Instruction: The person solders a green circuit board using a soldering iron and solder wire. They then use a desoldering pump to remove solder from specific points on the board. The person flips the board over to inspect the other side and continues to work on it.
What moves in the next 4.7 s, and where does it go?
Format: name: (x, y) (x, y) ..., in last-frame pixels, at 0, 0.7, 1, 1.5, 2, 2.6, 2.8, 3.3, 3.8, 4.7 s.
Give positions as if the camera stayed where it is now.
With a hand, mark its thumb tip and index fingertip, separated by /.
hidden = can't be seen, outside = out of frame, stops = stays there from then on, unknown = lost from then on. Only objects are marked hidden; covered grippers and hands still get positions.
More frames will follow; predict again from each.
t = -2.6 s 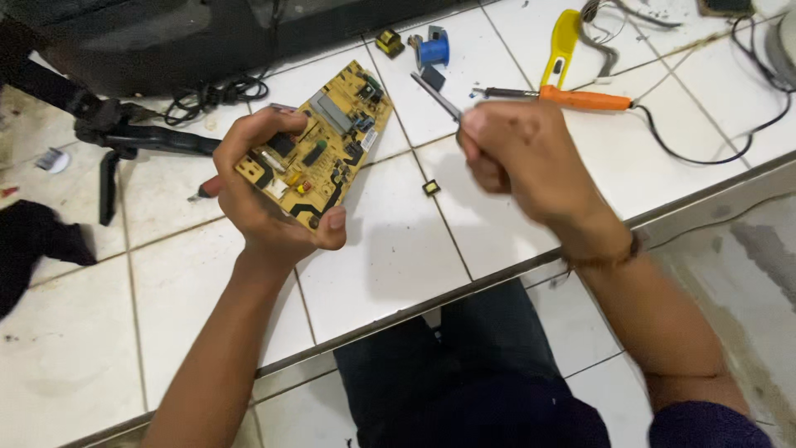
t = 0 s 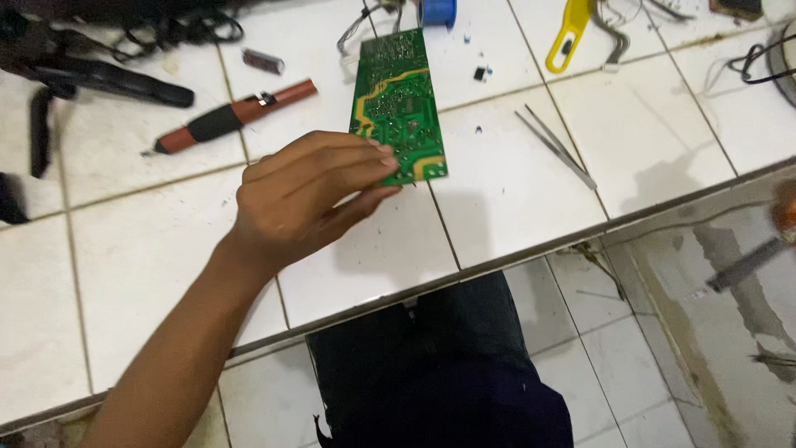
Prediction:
green circuit board: (398, 109) (390, 132) (390, 132) (390, 132) (376, 125) (364, 114) stops
orange soldering iron: hidden (617, 125) (516, 129) (499, 78) (413, 70) (478, 106) (473, 134) (468, 143) (461, 142) (458, 138)
left hand: (398, 184)/(392, 169) (282, 198)/(309, 176) (278, 237)/(294, 220) (333, 242)/(312, 229) (368, 237)/(352, 242) (398, 260)/(384, 138) (397, 227)/(383, 172) stops

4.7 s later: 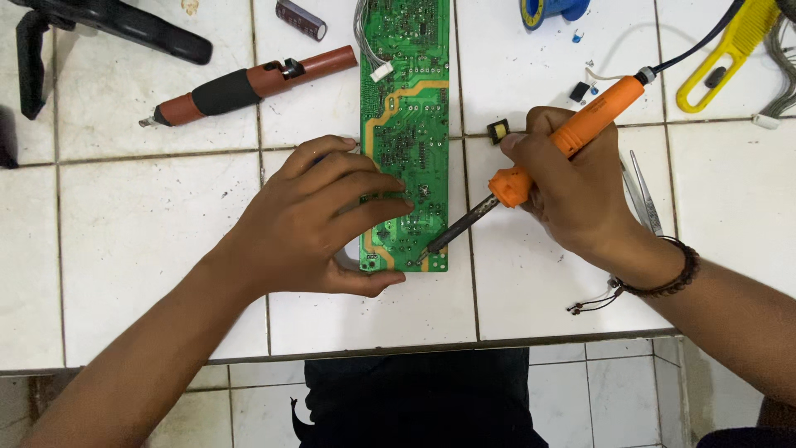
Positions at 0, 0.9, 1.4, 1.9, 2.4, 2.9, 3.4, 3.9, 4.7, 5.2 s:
orange soldering iron: (525, 175) (520, 174) (520, 172) (515, 170) (516, 174) (514, 176) (517, 175) (567, 123) (518, 151) (524, 161)
red and black desoldering pump: (250, 86) (250, 86) (263, 83) (144, 274) (377, 385) (402, 386) (409, 392) (402, 247) (157, 176) (156, 164)
left hand: (414, 274)/(408, 209) (413, 290)/(407, 214) (268, 104)/(261, 44) (216, 345)/(223, 229) outside/(389, 444) (418, 447)/(426, 434) (431, 439)/(424, 440) (438, 288)/(435, 272) (91, 190)/(123, 214) (77, 157)/(126, 171)
right hand: (507, 140)/(564, 168) (505, 142)/(558, 169) (503, 136)/(559, 166) (504, 145)/(548, 167) (499, 142)/(550, 172) (501, 145)/(556, 172) (501, 143)/(557, 169) (568, 87)/(597, 122) (523, 135)/(532, 140) (526, 120)/(542, 147)

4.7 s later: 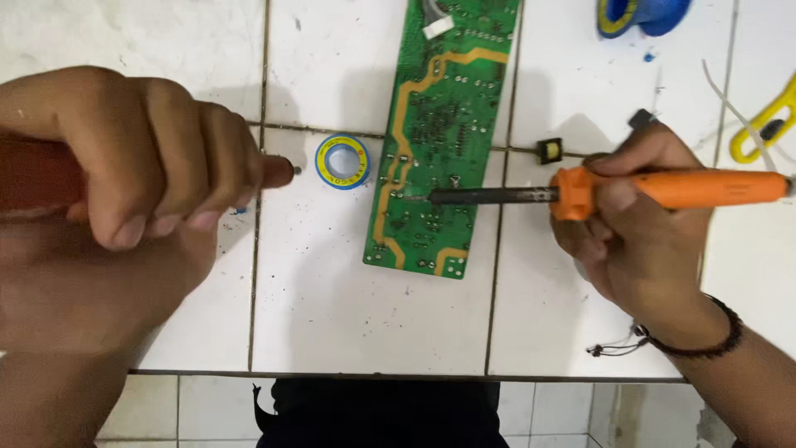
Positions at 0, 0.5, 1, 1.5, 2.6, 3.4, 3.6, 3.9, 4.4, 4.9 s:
red and black desoldering pump: (124, 174) (121, 152) (116, 88) (127, 70) (186, 112) (187, 110) (185, 113) (187, 112) (189, 104) outside
left hand: (12, 210)/(68, 229) outside/(74, 159) outside (104, 6)/outside outside/(189, 22) outside/(192, 28) outside/(193, 32) outside/(191, 33) outside/(185, 19) unknown
right hand: (605, 179)/(609, 184) (599, 154)/(611, 190) (614, 131)/(621, 185) (612, 131)/(619, 182) (588, 157)/(623, 184) (583, 163)/(617, 191) (584, 164)/(623, 200) (586, 160)/(619, 201) (583, 160)/(621, 198) (583, 160)/(626, 203)

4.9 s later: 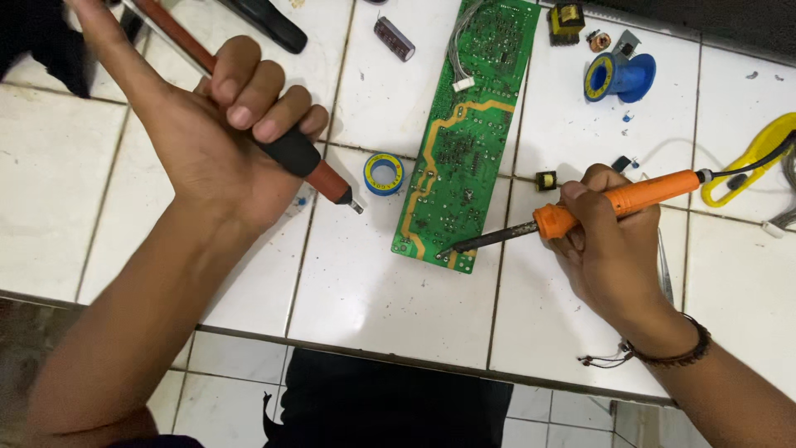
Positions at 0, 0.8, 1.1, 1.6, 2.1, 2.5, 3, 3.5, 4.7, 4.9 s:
red and black desoldering pump: (249, 106) (214, 75) (230, 97) (241, 105) (240, 61) (223, 88) (228, 98) (394, 349) (422, 364) (360, 335)
left hand: (70, 17)/(213, 102) (139, 12)/(189, 25) (198, 68)/(217, 53) (232, 73)/(235, 63) outside/(197, 12) (46, 30)/(200, 110) (135, 25)/(184, 39) (341, 446)/(389, 407) (424, 440)/(452, 397) (412, 360)/(392, 322)

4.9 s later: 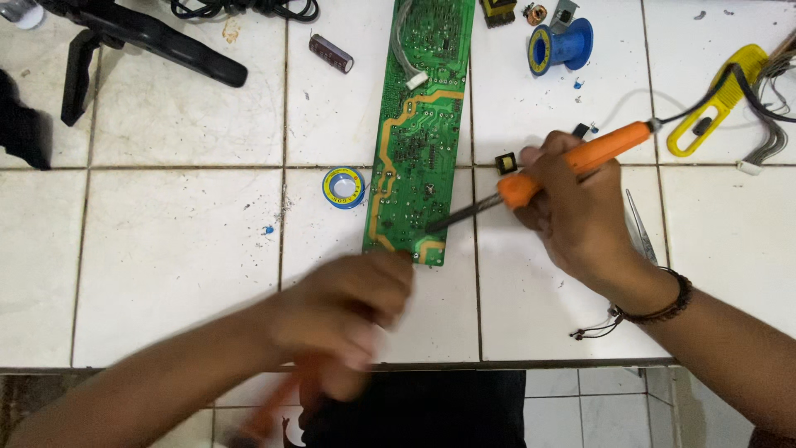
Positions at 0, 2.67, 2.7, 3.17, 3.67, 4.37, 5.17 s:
orange soldering iron: (530, 183) (556, 223) (556, 223) (563, 231) (557, 229) (543, 215) (534, 203)
red and black desoldering pump: (326, 348) hidden hidden hidden (179, 243) (312, 131) (285, 150)
small blue and yellow solder spool: (343, 187) (343, 187) (343, 187) (343, 187) (343, 187) (343, 187) (356, 255)
right hand: (536, 153)/(560, 178) (562, 198)/(578, 211) (561, 197)/(579, 210) (572, 196)/(587, 216) (565, 191)/(579, 224) (547, 182)/(572, 206) (528, 169)/(562, 200)

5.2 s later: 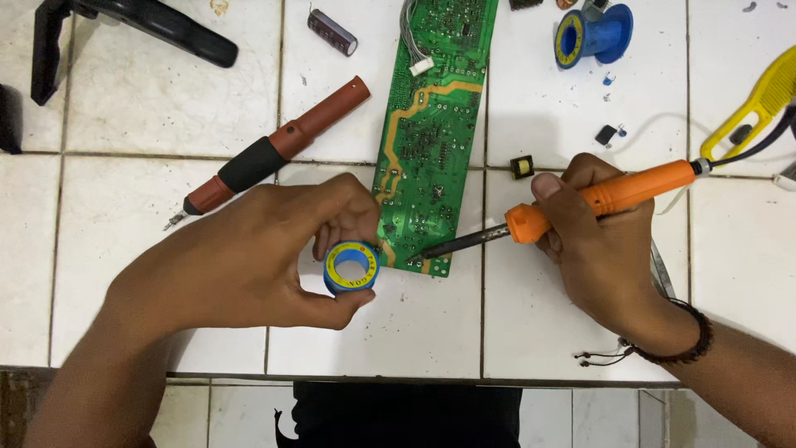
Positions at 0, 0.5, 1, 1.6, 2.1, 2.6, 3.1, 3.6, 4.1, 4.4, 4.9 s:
orange soldering iron: (547, 217) (547, 218) (544, 217) (544, 218) (548, 219) (548, 217) (544, 218) (548, 219) (551, 200) (550, 193) (559, 192)
small blue and yellow solder spool: (351, 268) (372, 294) (374, 291) (377, 291) (383, 292) (391, 291) (389, 289) (390, 289) (341, 216) (342, 213) hidden
left hand: (362, 304)/(358, 245) (380, 336)/(360, 284) (383, 334)/(360, 279) (387, 332)/(365, 281) (394, 334)/(376, 279) (402, 332)/(386, 275) (403, 328)/(383, 266) (403, 329)/(388, 267) (345, 243)/(365, 199) (361, 260)/(370, 182) (425, 280)/(425, 194)
right hand: (543, 178)/(579, 215) (545, 179)/(582, 214) (545, 176)/(578, 218) (548, 183)/(584, 218) (553, 185)/(586, 218) (551, 183)/(587, 215) (544, 183)/(583, 217) (552, 188)/(583, 218) (551, 169)/(581, 203) (553, 164)/(586, 196) (559, 155)/(596, 196)

